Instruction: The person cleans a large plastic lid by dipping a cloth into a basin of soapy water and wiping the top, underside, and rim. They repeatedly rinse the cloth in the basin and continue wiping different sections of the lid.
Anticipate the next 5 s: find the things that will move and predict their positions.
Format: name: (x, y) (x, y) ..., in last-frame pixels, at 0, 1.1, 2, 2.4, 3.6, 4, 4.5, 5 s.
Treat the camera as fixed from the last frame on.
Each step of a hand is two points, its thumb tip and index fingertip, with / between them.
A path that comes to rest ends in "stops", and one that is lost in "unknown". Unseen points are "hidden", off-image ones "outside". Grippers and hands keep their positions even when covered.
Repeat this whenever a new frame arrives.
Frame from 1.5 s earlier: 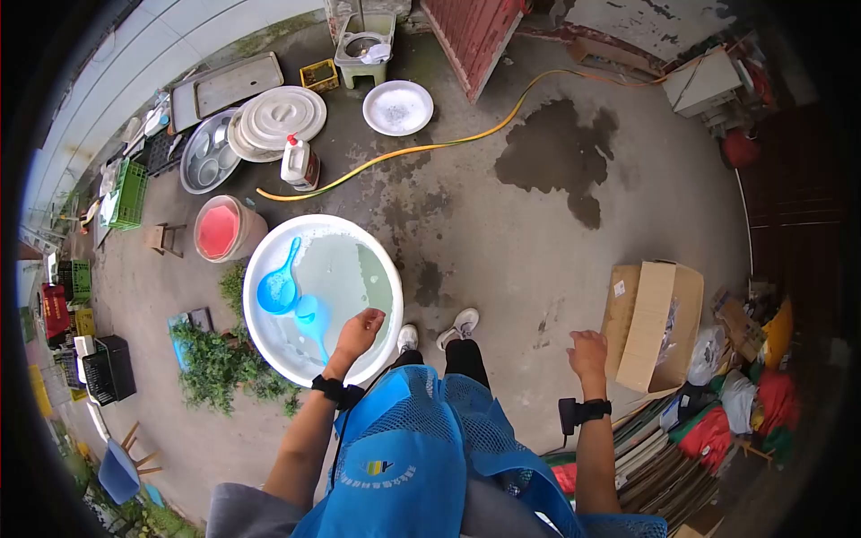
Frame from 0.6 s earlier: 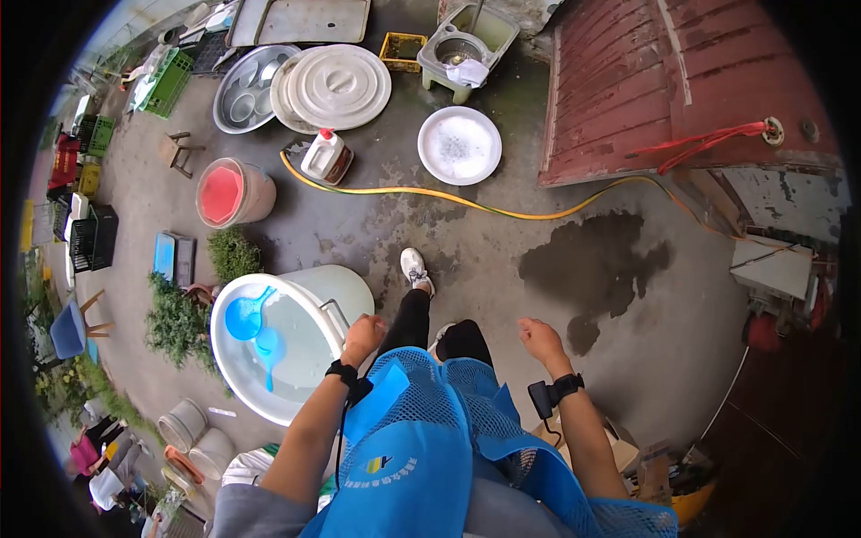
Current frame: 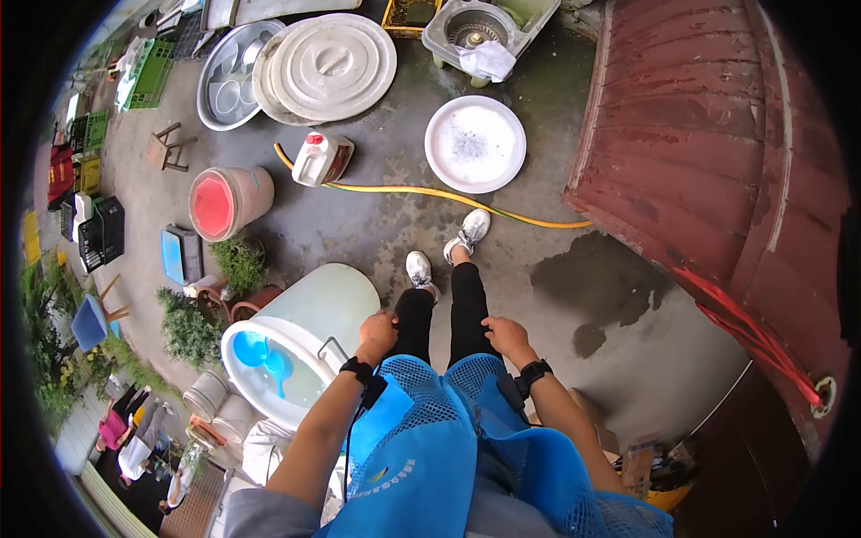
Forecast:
large white plastic lid: (331, 66) (331, 66) (331, 66) (331, 66) (338, 66) (354, 78) (359, 96) (368, 112)
light grey wiping cloth: (490, 61) (490, 61) (490, 61) (490, 61) (485, 63) (482, 59) (472, 139) (472, 139)
left hand: (392, 330)/(396, 325) (427, 166)/(428, 168) (429, 47)/(428, 41) unknown
right hand: (488, 335)/(485, 322) (478, 237)/(474, 234) (404, 160)/(392, 141) unknown

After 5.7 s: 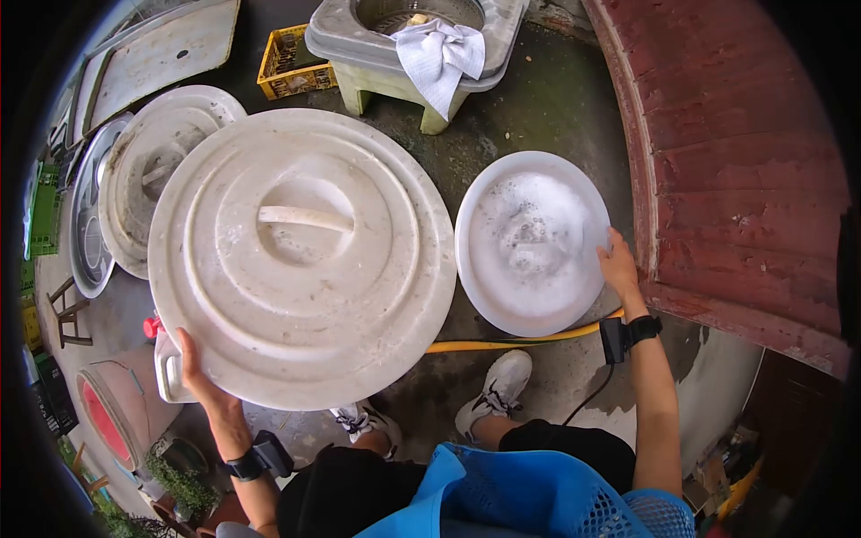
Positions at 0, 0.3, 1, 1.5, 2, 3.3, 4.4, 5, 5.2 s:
large white plastic lid: (301, 253) (313, 251) (313, 254) (309, 281) (227, 355) (216, 350) (241, 313) (222, 277) (233, 262)
light grey wiping cloth: (535, 256) (533, 255) (525, 252) (519, 251) (247, 396) (259, 379) (454, 245) (495, 262) (495, 262)
red corrugated metal door: (737, 182) (737, 182) (737, 182) (737, 182) (737, 182) (737, 182) (737, 182) (737, 182) (749, 231)
left hand: (178, 331)/(194, 310) (186, 319)/(201, 303) (191, 344)/(200, 323) (226, 370)/(234, 344) (196, 387)/(234, 340) (196, 378)/(221, 336) (184, 416)/(190, 380) (150, 494)/(140, 453) (141, 488)/(133, 438)
right hand: (600, 245)/(611, 227) (548, 128)/(541, 116) (511, 246)/(515, 210) (521, 254)/(524, 223) (282, 369)/(237, 359) (305, 396)/(269, 392) (465, 229)/(479, 202) (529, 253)/(535, 234) (622, 247)/(629, 238)

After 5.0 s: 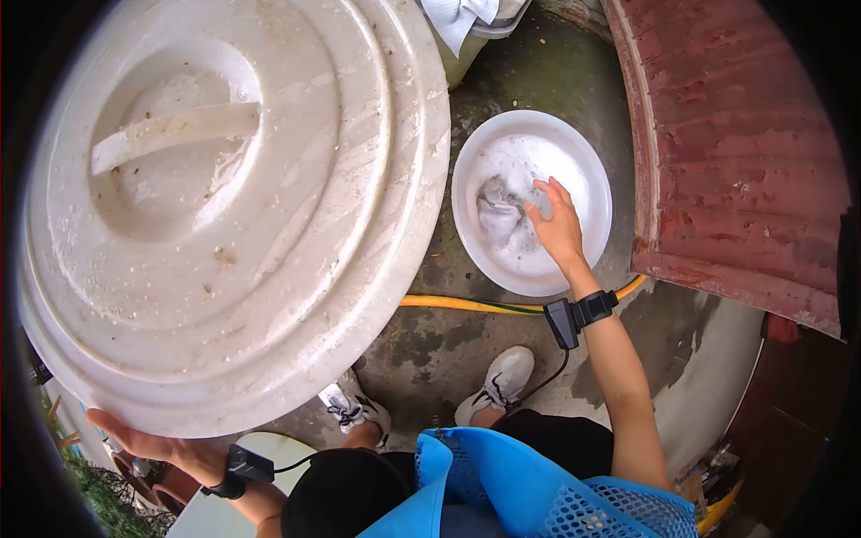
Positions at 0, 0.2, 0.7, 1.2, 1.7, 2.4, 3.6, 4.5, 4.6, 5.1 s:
large white plastic lid: (222, 188) (238, 170) (312, 183) (237, 240) (249, 250) (286, 227) (287, 236) (273, 239) (273, 241) (266, 243)
light grey wiping cloth: (499, 213) (499, 213) (500, 204) (501, 197) (502, 191) (511, 187) (532, 147) (297, 265) (299, 268) (330, 270)
red corrugated metal door: (733, 155) (749, 163) (748, 161) (670, 112) stops
left hand: (93, 411)/(94, 366) (83, 399)/(89, 343) (87, 372)/(99, 308) (127, 399)/(136, 358) (160, 348)/(175, 316) (192, 308)/(207, 282) (196, 303)/(213, 278) (193, 295)/(215, 270) stops
right hand: (536, 206)/(543, 189) (629, 209)/(635, 201) (643, 218)/(649, 214) (513, 181)/(508, 157) (500, 200)/(521, 179) (519, 185)/(521, 170) (569, 119)/(552, 113) (304, 294)/(289, 276) (306, 300)/(291, 282) (331, 294)/(325, 275)

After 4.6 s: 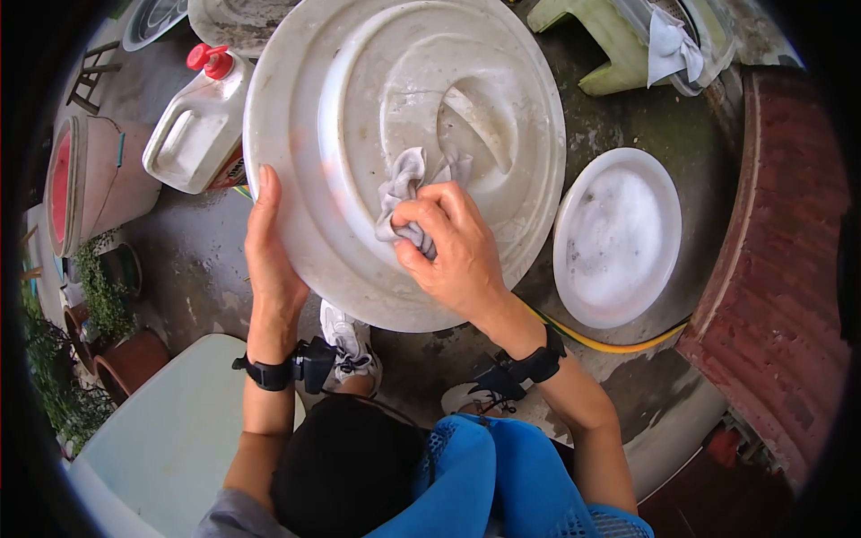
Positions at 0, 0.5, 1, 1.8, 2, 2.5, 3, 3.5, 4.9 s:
large white plastic lid: (409, 155) (413, 156) (413, 154) (401, 144) (398, 146) (394, 145) (393, 142) (430, 149) (402, 147)
light grey wiping cloth: (414, 199) (451, 221) (467, 226) (416, 169) (425, 209) (422, 195) (326, 248) (602, 234) (436, 272)
left hand: (264, 171)/(302, 150) (269, 165)/(314, 145) (277, 156)/(321, 139) (275, 153)/(321, 145) (278, 153)/(323, 146) (279, 161)/(322, 150) (245, 144)/(319, 121) (253, 131)/(315, 106) (254, 142)/(311, 119)
right hand: (412, 243)/(411, 216) (444, 249)/(453, 227) (463, 234)/(478, 211) (420, 192)/(417, 159) (431, 219)/(422, 187) (428, 214)/(419, 189) (352, 284)/(319, 269) (593, 243)/(598, 227) (450, 303)/(431, 280)

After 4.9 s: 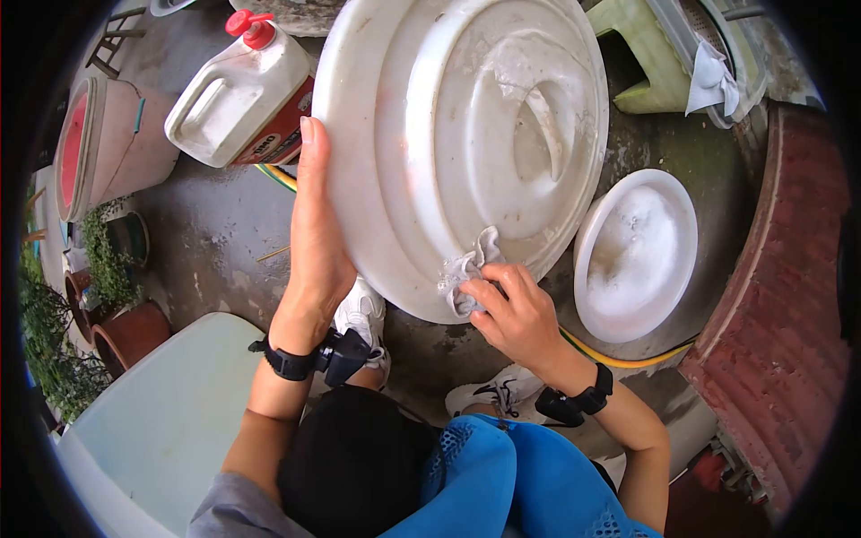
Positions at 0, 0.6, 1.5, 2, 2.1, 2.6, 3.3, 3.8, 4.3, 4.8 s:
large white plastic lid: (464, 145) (476, 148) (481, 123) (477, 100) (481, 101) (501, 94) (497, 88) (495, 106) (503, 128) (478, 117)
light grey wiping cloth: (471, 274) (510, 247) (531, 42) (491, 29) outside outside (340, 95) (664, 83) (625, 263) (616, 231)
left hand: (308, 117)/(365, 103) (311, 110)/(365, 98) (317, 112)/(382, 107) (352, 140)/(388, 133) (414, 170)/(413, 156) (452, 192)/(438, 151) (417, 173)/(400, 147) (388, 155)/(385, 142) (314, 144)/(357, 126) (270, 154)/(319, 125)
right hand: (480, 306)/(466, 282) (514, 270)/(515, 238) (540, 51)/(543, 25) (495, 38)/(499, 2) (476, 5)/outside outside (378, 122)/(334, 98) (676, 99)/(670, 73) (622, 273)/(632, 256) (619, 239)/(631, 222)

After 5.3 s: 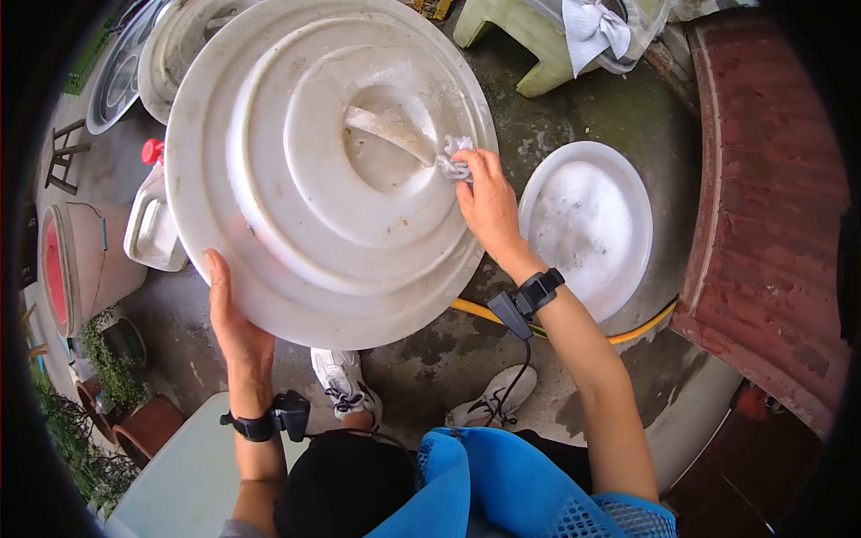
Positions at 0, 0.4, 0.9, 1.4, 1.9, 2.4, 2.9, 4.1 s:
large white plastic lid: (336, 164) (336, 177) (334, 176) (330, 176) (299, 151) (366, 110) (676, 232) (708, 287)
light grey wiping cloth: (455, 160) (443, 185) (465, 171) (442, 244) (567, 227) hidden hidden (548, 220)
left hand: (206, 258)/(236, 228) (207, 249)/(236, 223) (211, 253)/(241, 228) (205, 249)/(238, 223) (152, 292)/(174, 248) (134, 269)/(168, 213) (420, 103)/(482, 100) (548, 248)/(563, 220)
right hand: (462, 184)/(461, 156) (453, 205)/(443, 184) (477, 182)/(474, 167) (463, 253)/(451, 235) (570, 237)/(579, 216) (689, 183)/(613, 158) (774, 315)/(760, 284) (756, 397)/(753, 388)

